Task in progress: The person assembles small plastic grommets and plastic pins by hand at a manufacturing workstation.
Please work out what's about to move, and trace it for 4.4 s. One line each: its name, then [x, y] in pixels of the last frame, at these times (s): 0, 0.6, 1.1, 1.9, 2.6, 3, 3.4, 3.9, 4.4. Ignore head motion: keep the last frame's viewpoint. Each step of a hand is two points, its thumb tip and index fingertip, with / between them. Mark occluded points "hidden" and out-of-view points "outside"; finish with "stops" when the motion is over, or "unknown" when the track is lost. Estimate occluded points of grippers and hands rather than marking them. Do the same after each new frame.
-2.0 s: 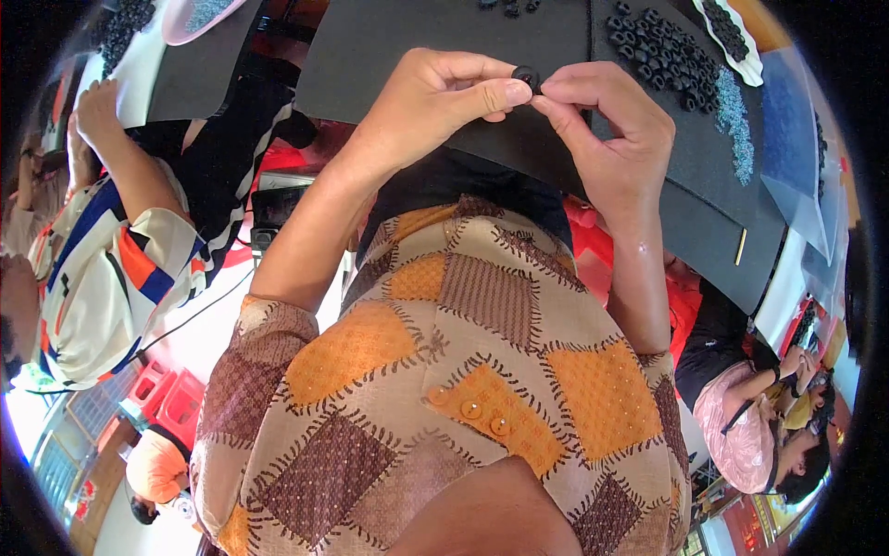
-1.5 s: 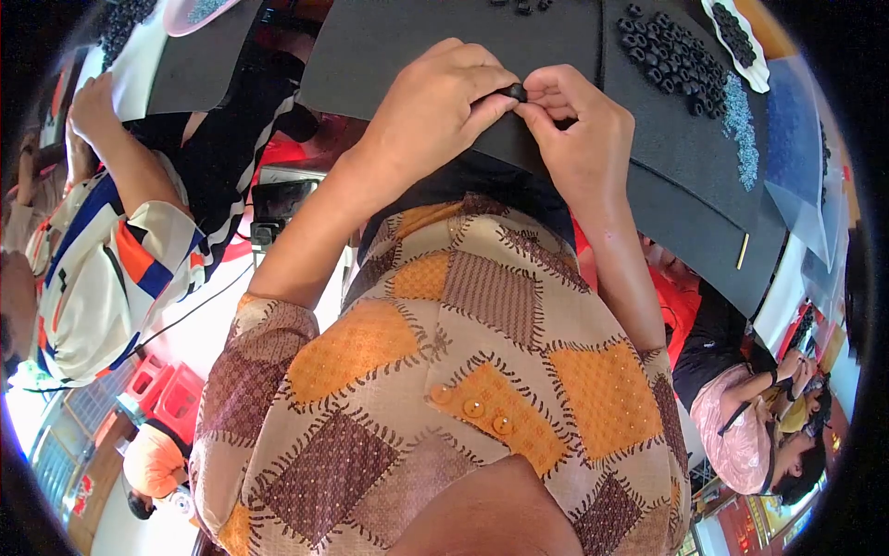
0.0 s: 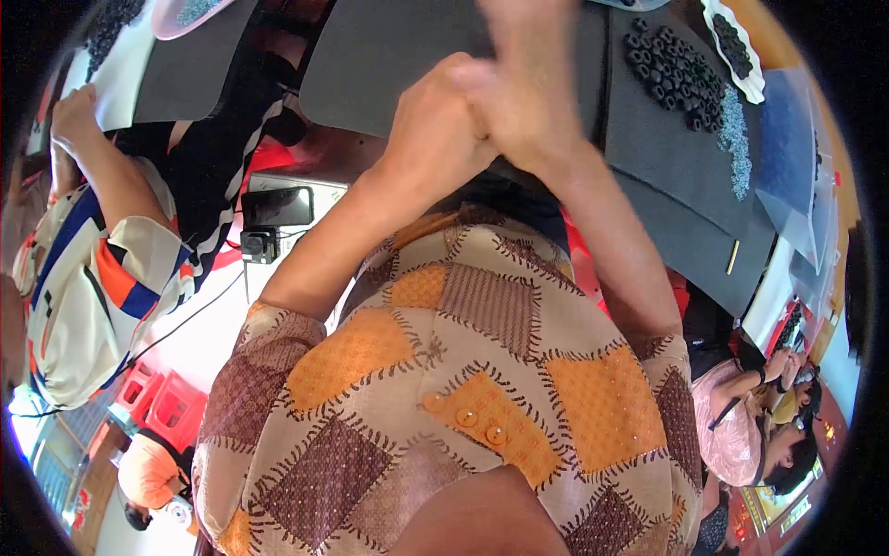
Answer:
black plastic grommet with pin: hidden [528, 119] [540, 118] [551, 119] [552, 100] [550, 99] [546, 97] [539, 104] [517, 99]
left hand: [507, 122]/[503, 109] [518, 129]/[526, 107] [529, 129]/[538, 107] [538, 116]/[546, 97] [521, 98]/[545, 74] [520, 97]/[544, 74] [534, 108]/[541, 79] [526, 114]/[538, 88] [505, 109]/[517, 88]
right hand: [516, 59]/[517, 8] [559, 121]/[556, 87] [543, 132]/[551, 117] [556, 131]/[548, 99] [570, 117]/[569, 93] [569, 116]/[571, 95] [563, 114]/[565, 96] [548, 119]/[554, 107] [520, 109]/[531, 96]

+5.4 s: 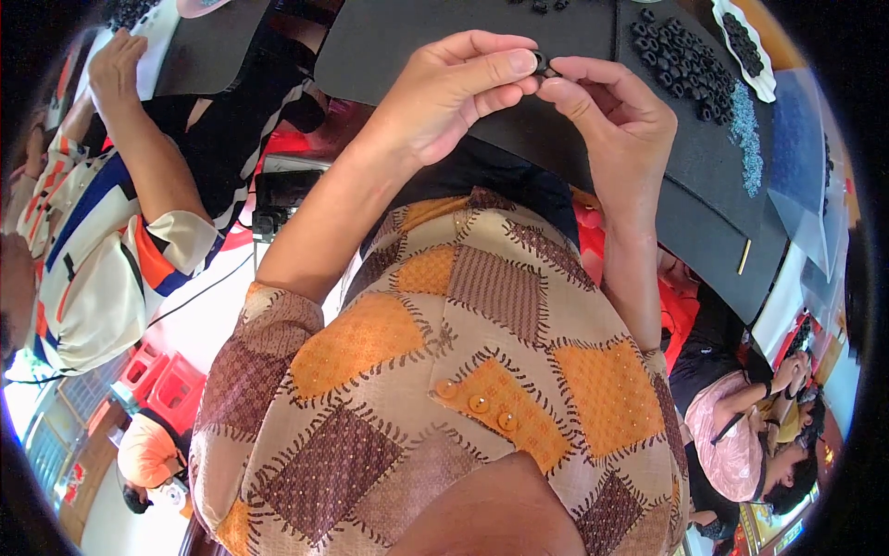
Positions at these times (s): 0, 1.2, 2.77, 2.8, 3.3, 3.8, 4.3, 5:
black plastic grommet with pin: [540, 64] [531, 73] [526, 100] [528, 97] [527, 94] [527, 97] [534, 97] [552, 55]
left hand: [509, 57]/[529, 46] [519, 83]/[527, 65] [521, 105]/[517, 89] [520, 105]/[516, 89] [521, 104]/[522, 82] [514, 103]/[515, 90] [528, 104]/[528, 84] [544, 58]/[554, 61]
right hand: [548, 85]/[553, 68] [534, 87]/[543, 82] [481, 23]/outside [491, 22]/outside unknown

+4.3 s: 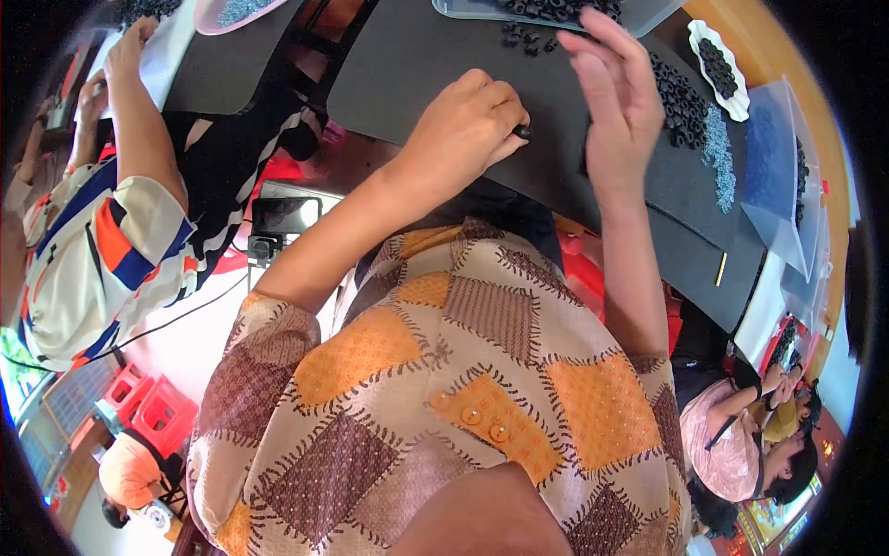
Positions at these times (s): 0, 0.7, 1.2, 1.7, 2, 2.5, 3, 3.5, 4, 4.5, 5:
black plastic grommet with pin: [521, 132] [538, 95] [539, 102] [543, 102] [544, 106] [535, 114] [512, 118] [511, 122] [513, 127] [519, 125] [525, 122]
left hand: [515, 139]/[515, 121] [531, 98]/[540, 99] [533, 112]/[540, 101] [530, 106]/[539, 110] [534, 113]/[537, 111] [526, 124]/[522, 106] [504, 126]/[506, 107] [501, 133]/[505, 114] [508, 138]/[511, 116] [502, 131]/[489, 113] [502, 138]/[503, 122]
right hand: [578, 60]/[580, 30] [545, 120]/[554, 107] [548, 123]/[555, 115] [553, 122]/[559, 107] [554, 124]/[558, 111] [546, 127]/[550, 116] [516, 126]/[523, 106] [518, 129]/[523, 117] [529, 117]/[531, 108] [438, 81]/outside [475, 66]/outside

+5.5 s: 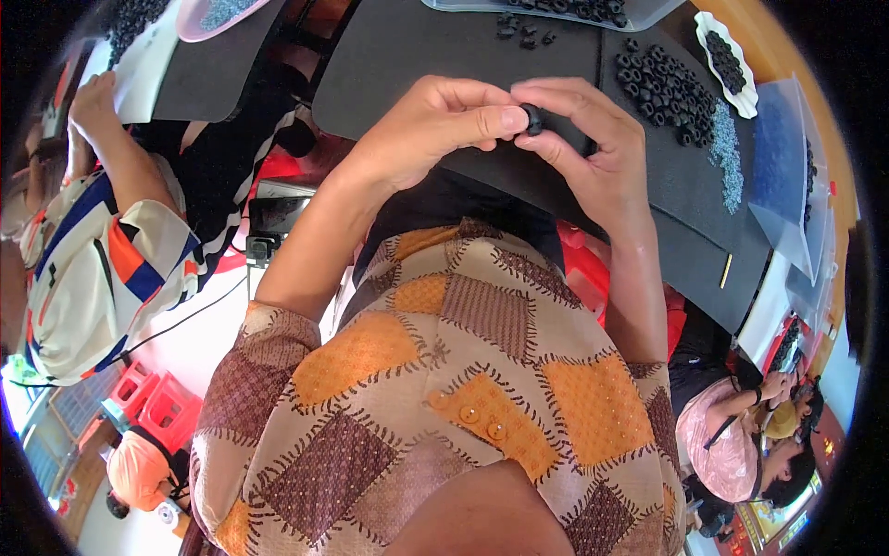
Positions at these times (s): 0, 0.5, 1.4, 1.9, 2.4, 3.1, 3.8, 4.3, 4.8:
black plastic grommet with pin: [529, 120] [559, 144] hidden hidden hidden hidden hidden hidden hidden
black plastic grommet: hidden hidden hidden hidden hidden [664, 108] [536, 110] [523, 118] [514, 97]
left hand: [514, 120]/[523, 121] [539, 139]/[542, 148] [535, 118]/[507, 147] [571, 132]/[564, 133] [682, 132]/[692, 127] [658, 117]/[663, 99] [520, 119]/[535, 88] [521, 130]/[539, 87] [493, 97]/[516, 77]
right hand: [524, 145]/[524, 90] [544, 158]/[556, 128] [778, 185]/[782, 182] [709, 159]/[713, 155] [712, 160]/[717, 159] [708, 160]/[714, 158] [709, 171]/[711, 161] [567, 138]/[572, 124] [558, 134]/[567, 121]

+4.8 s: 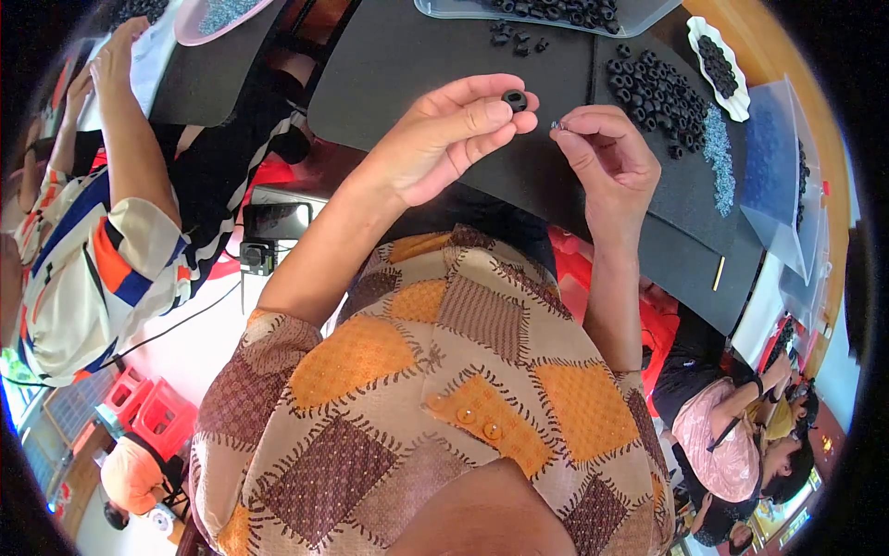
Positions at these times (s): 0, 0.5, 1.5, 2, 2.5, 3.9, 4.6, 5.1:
black plastic grommet: [514, 101] [516, 107] [509, 98] [497, 79] [492, 77] [507, 107] [511, 115] [495, 124]
small bluish metal spring: [556, 125] [543, 114] [512, 98] [499, 77] [493, 76] hidden hidden hidden
left hand: [494, 101]/[516, 81] [490, 107]/[512, 86] [491, 106]/[503, 82] [474, 83]/[491, 63] [467, 83]/[485, 62] [495, 124]/[499, 89] [506, 131]/[512, 101] [485, 135]/[495, 113]
right hand: [558, 139]/[568, 126] [550, 127]/[558, 115] [553, 88]/[553, 70] outside outside [534, 126]/[541, 101] [528, 127]/[540, 117] [495, 136]/[512, 120]

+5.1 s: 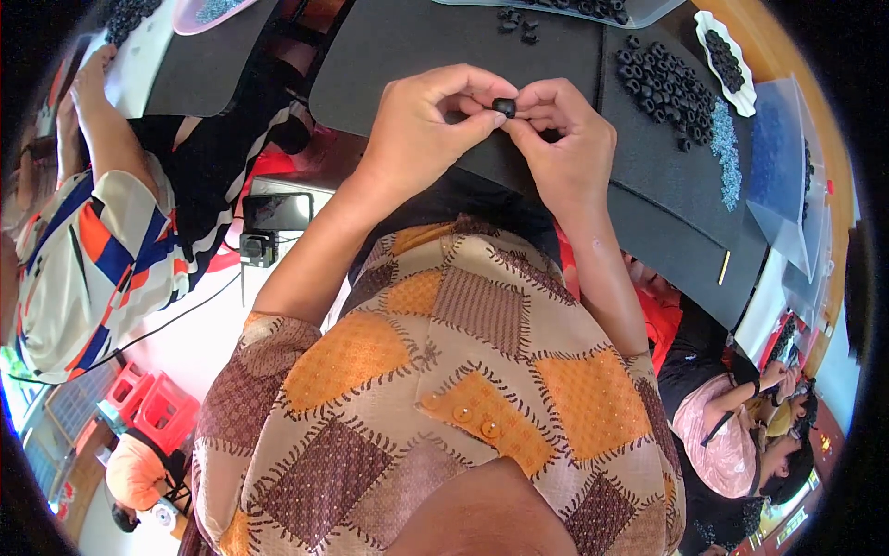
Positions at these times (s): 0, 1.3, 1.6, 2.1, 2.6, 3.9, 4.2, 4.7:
black plastic grommet: [504, 107] [512, 124] hidden hidden hidden [553, 118] [553, 122] [540, 104]
black plastic pin: hidden hidden hidden hidden hidden [571, 127] [572, 124] [580, 111]
left hand: [494, 118]/[504, 96] [505, 131]/[509, 111] [498, 127]/[499, 110] [504, 131]/[506, 113] [501, 129]/[498, 117] [544, 119]/[554, 121] [538, 115]/[550, 128] [512, 97]/[537, 84]
right hand: [504, 119]/[521, 103] [509, 19]/outside [432, 43]/outside [484, 30]/outside [483, 42]/outside [552, 138]/[561, 103] [556, 137]/[555, 103] [562, 127]/[570, 97]

